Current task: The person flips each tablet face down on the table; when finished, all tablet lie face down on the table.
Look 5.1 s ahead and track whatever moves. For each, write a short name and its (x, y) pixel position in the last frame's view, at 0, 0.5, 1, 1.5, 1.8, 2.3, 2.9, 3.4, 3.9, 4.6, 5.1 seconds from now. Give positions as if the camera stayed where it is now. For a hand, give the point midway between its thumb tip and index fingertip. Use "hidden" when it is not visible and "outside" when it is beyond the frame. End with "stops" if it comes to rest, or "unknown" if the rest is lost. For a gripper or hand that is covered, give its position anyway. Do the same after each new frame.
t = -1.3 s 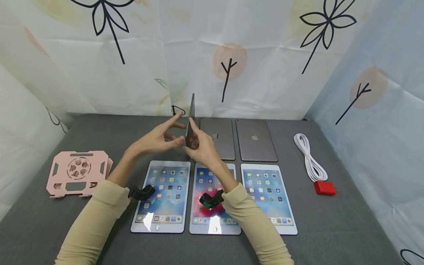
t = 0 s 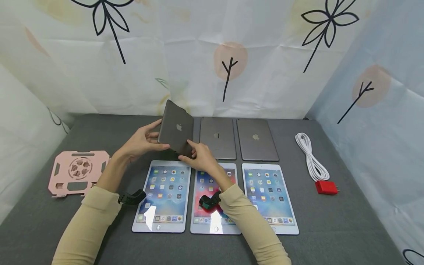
left hand: (163, 132) (157, 135) (161, 139) (162, 144) (164, 144) (163, 147) (163, 147) (163, 146) (190, 147) (238, 166) (248, 174)
right hand: (182, 149) (187, 147) (191, 147) (190, 151) (190, 151) (190, 150) (189, 150) (189, 151) (211, 160) (261, 173) (275, 176)

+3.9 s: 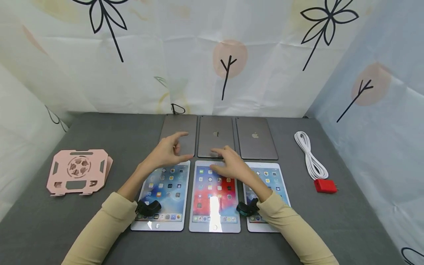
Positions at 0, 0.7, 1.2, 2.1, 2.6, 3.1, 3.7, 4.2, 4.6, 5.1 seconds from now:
white and gold tablet with blue screen: (268, 196) (268, 196) (269, 196) (270, 195) (271, 194) (272, 192) (275, 192) (272, 192) (268, 193) (257, 193)
left hand: (189, 146) (237, 165) (247, 173) (243, 183) (243, 183) (246, 184) (259, 181) (261, 163) (262, 157) (251, 158)
right hand: (210, 159) (260, 171) (274, 175) (277, 173) (279, 170) (281, 164) (277, 159) (270, 159) (264, 163) (257, 175)

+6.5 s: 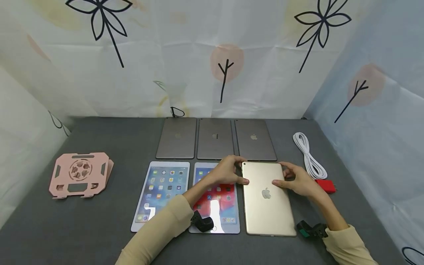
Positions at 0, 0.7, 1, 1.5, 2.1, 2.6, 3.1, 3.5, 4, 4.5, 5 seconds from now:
left hand: (248, 173) (248, 174) (249, 174) (250, 174) (247, 175) (226, 172) (197, 173) (195, 176) (197, 177) stops
right hand: (277, 174) (275, 175) (276, 174) (275, 174) (270, 173) (245, 171) (231, 174) (231, 174) (230, 173) (232, 170) (232, 166)

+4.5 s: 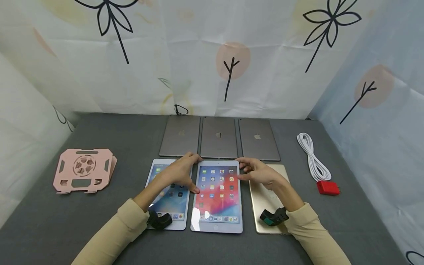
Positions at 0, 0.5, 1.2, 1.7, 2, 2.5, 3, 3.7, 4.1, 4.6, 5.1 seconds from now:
white and gold tablet with red screen: (217, 195) (218, 194) (231, 193) (239, 192) (241, 192) (246, 191) (243, 191) (232, 191) (227, 192) (221, 194) (217, 195)
left hand: (200, 177) (201, 176) (216, 178) (227, 179) (231, 179) (238, 179) (237, 158) (228, 154) (220, 156) (209, 162) (204, 166)
right hand: (235, 169) (235, 165) (244, 159) (246, 156) (246, 155) (246, 152) (242, 154) (233, 165) (230, 170) stops

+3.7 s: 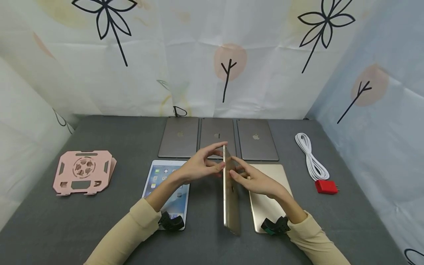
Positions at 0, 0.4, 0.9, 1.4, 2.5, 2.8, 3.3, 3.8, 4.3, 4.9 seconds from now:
white and gold tablet with red screen: (231, 191) (226, 192) (219, 194) stops
left hand: (226, 154) (218, 156) (208, 163) (202, 166) (201, 172) (201, 173) (202, 173) (203, 173) (199, 173) (164, 171)
right hand: (231, 165) (229, 170) (229, 173) (231, 173) (229, 175) (229, 174) (229, 175) (229, 175) (215, 177) (190, 173)

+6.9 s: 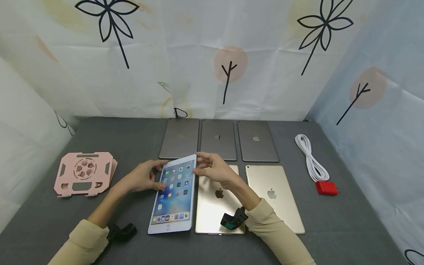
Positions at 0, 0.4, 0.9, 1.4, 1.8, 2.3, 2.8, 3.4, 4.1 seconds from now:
white and gold tablet with blue screen: (175, 194) (181, 193) (182, 191) (177, 191) (172, 191) (165, 192) (162, 194) (171, 193) (171, 194)
left hand: (166, 175) (175, 174) (181, 175) (178, 164) (172, 156) (162, 160) (156, 164) (158, 168) (159, 171)
right hand: (193, 162) (193, 156) (186, 154) (178, 158) (178, 169) (176, 173) (181, 173) (187, 170) (187, 173)

